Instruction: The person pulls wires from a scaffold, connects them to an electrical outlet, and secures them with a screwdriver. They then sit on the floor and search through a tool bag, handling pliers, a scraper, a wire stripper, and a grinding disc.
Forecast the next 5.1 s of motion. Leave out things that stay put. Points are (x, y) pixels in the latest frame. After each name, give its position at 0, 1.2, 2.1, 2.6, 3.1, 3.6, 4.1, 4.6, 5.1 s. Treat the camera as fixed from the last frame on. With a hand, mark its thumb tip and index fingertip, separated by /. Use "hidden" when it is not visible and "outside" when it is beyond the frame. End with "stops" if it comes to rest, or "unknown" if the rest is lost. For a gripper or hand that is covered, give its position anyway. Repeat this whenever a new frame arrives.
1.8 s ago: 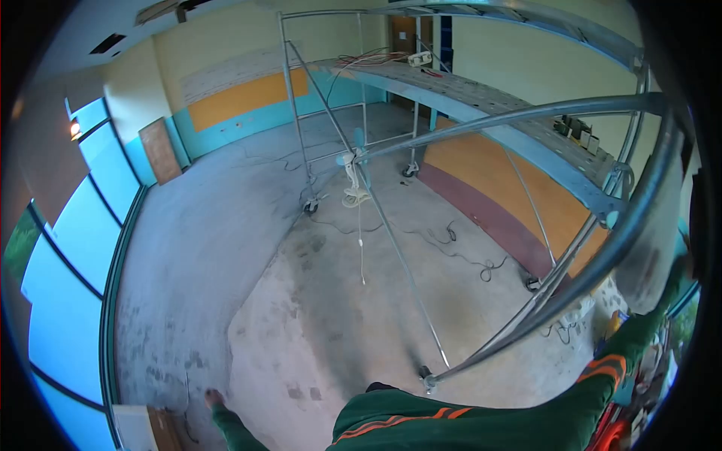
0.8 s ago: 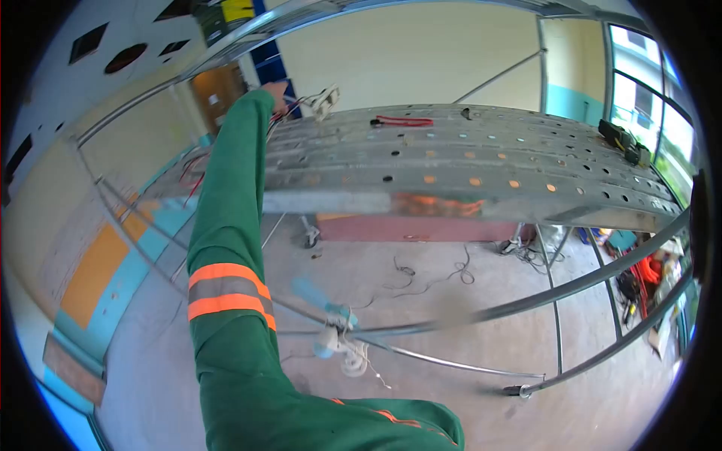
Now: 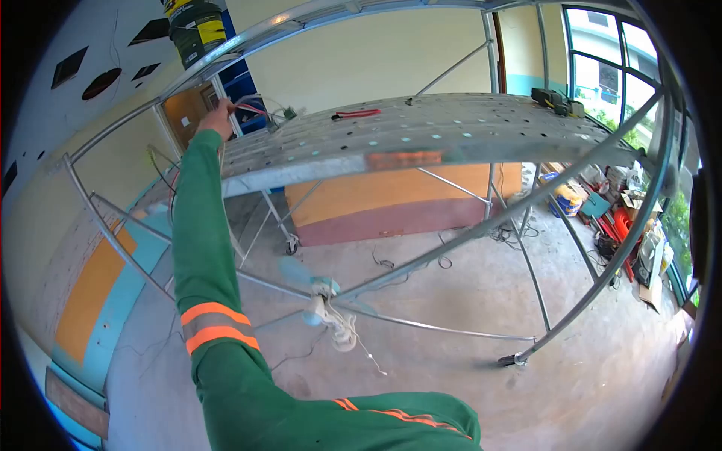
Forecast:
yellow and black screwdriver: hidden hidden (657, 346) (655, 319) (647, 265) (647, 271) (644, 230) (638, 181) (642, 188)
electrical outlet with attached wires: (284, 116) (649, 289) (631, 204) (613, 192) (605, 185) (609, 178) (611, 167) (621, 180) (629, 192)
left hand: (225, 120)/(229, 107) (645, 296)/(644, 298) (640, 214)/(640, 216) (621, 205)/(620, 208) (608, 199)/(607, 201) (613, 190)/(611, 193) (620, 183)/(618, 186) (629, 190)/(628, 192) (637, 200)/(635, 202)

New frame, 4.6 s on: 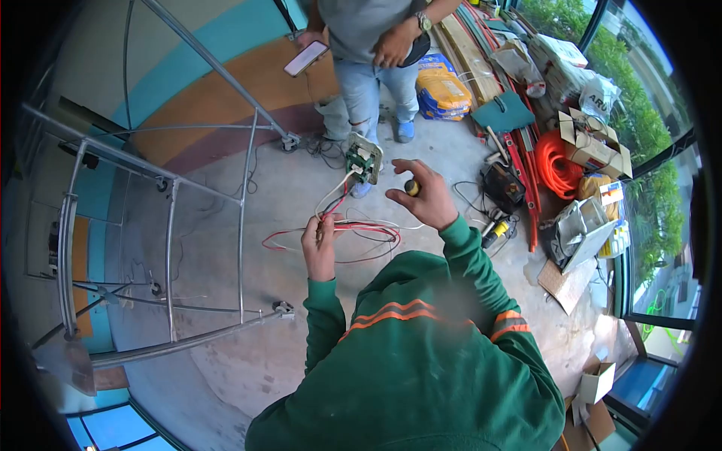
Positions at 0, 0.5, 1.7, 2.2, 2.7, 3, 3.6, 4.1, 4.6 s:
yellow and black screwdriver: (413, 187) (436, 209) (563, 250) (554, 252) (619, 347) (611, 351) (549, 285) (509, 320) (532, 339)
electrical outlet with attached wires: (363, 159) (403, 189) (538, 249) (509, 251) (488, 244) (475, 240) (487, 253) (510, 307) (538, 350)
left hand: (329, 218)/(335, 216) (366, 246)/(371, 241) (548, 283)/(538, 236) (499, 238)/(512, 232) (469, 230)/(488, 224) (455, 228)/(475, 221) (483, 255)/(478, 226) (522, 321)/(505, 284) (539, 362)/(548, 325)
right hand: (390, 196)/(396, 168) (412, 212)/(420, 208) (547, 256)/(547, 252) (542, 252)/(539, 247) (601, 402)/(611, 405) (606, 404)/(608, 419) (537, 299)/(533, 293) (502, 333)/(495, 333) (534, 351)/(540, 359)

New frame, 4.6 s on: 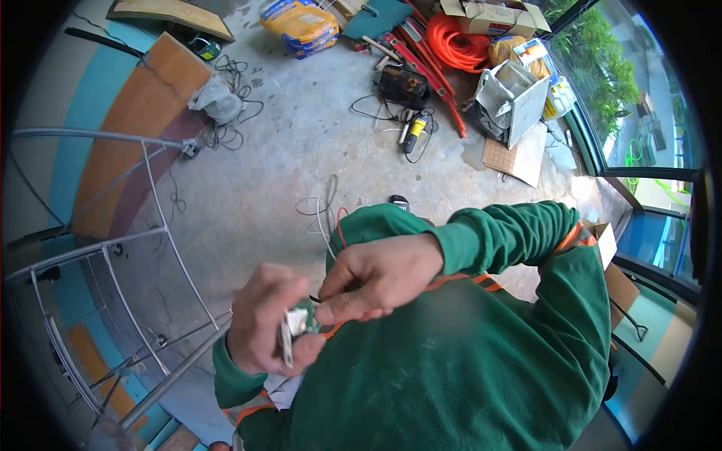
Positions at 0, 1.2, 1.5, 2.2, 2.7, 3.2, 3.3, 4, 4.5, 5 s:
yellow and black screwdriver: (319, 300) (301, 257) (320, 250) (280, 240) (217, 360) (78, 412) (76, 410) (82, 397) stops
electrical outlet with attached wires: (297, 327) (262, 275) (270, 280) (231, 400) outside outside outside (225, 449) outside outside
left hand: (327, 338)/(300, 287) (274, 270)/(259, 239) (272, 272)/(257, 245) (221, 415)/(207, 391) outside outside outside outside/(219, 445) outside/(225, 448) outside/(226, 445)
right hand: (322, 319)/(363, 321) (317, 262)/(330, 253) (309, 256)/(316, 250) (254, 169)/(259, 189) (197, 338)/(201, 341) unknown

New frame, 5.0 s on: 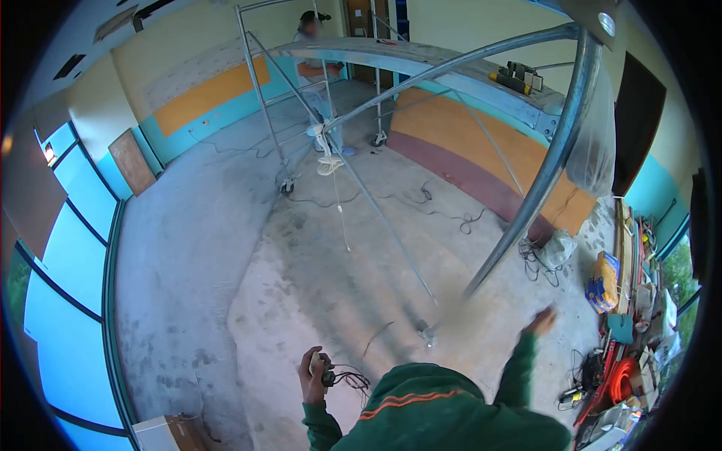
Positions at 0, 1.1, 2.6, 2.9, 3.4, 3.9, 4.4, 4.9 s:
electrical outlet with attached wires: (323, 371) (390, 350) (449, 430) (490, 442) (505, 369) (581, 333) (618, 329) (613, 352)
left hand: (321, 359)/(321, 349) (387, 336)/(388, 330) (439, 450)/(444, 449) outside/(505, 447) (514, 367)/(513, 362) (584, 334)/(586, 326) (619, 328)/(621, 324) (615, 348)/(617, 342)
right hand: (552, 307)/(547, 309) (401, 349)/(399, 355) (486, 435)/(463, 435) (520, 448)/(508, 436) (553, 415)/(561, 402) (597, 397)/(599, 391) (630, 386)/(630, 385) (604, 442)/(599, 446)

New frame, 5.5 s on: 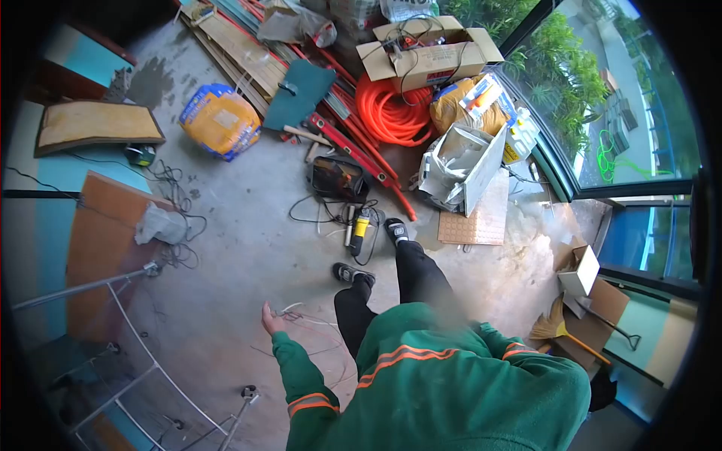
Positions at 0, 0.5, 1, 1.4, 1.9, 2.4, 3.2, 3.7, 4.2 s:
electrical outlet with attached wires: (276, 315) (326, 284) (328, 227) (323, 224) stops
left hand: (273, 315)/(266, 301) (331, 289)/(325, 278) (330, 227)/(328, 220) (327, 226)/(325, 219) (326, 224)/(324, 217) (361, 180)/(353, 173) (339, 176)/(339, 176) (344, 172)/(342, 172) (326, 186)/(323, 183)
right hand: (465, 323)/(465, 322) (465, 264)/(465, 264) (375, 184)/(373, 181) (360, 181)/(363, 169) (368, 172)/(368, 168) (362, 159)/(358, 157) (353, 160)/(350, 158) (344, 155)/(343, 154) (359, 187)/(353, 180)

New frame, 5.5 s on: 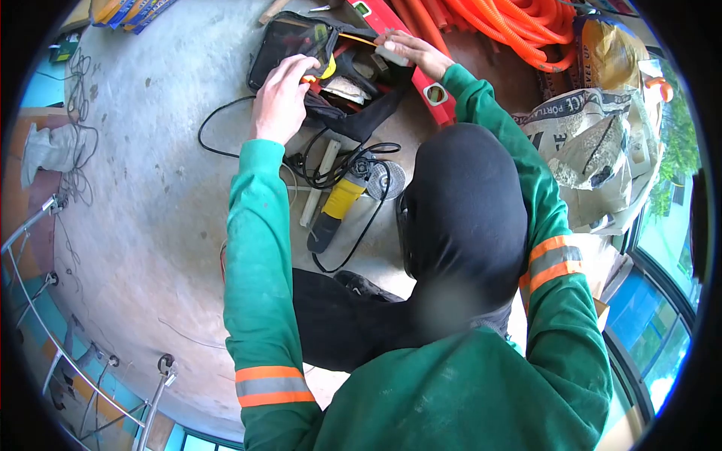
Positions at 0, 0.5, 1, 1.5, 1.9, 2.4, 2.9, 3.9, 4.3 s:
black mesh-lid tool bag: (333, 77) (336, 76) (317, 66) (294, 81) (261, 99) (305, 78) (307, 91) (293, 119) (307, 124)
small flat black case: (391, 55) (408, 33) (421, 27) (402, 55) (386, 81) (365, 116) (353, 134) (312, 144) (342, 112)
left hand: (306, 84)/(314, 64) (314, 79)/(326, 58) (329, 74)/(339, 67) (340, 87)/(335, 74) (317, 106)/(317, 82) (303, 128)/(285, 90) (266, 127)/(252, 95) (233, 84)/(222, 81) (251, 73)/(246, 73)
right hand: (383, 46)/(375, 42) (404, 28)/(384, 31) (409, 43)/(392, 42) (380, 80)/(373, 49) (367, 89)/(364, 63) (357, 105)/(372, 83) (344, 126)/(361, 99) (309, 131)/(320, 116) (335, 97)/(331, 87)

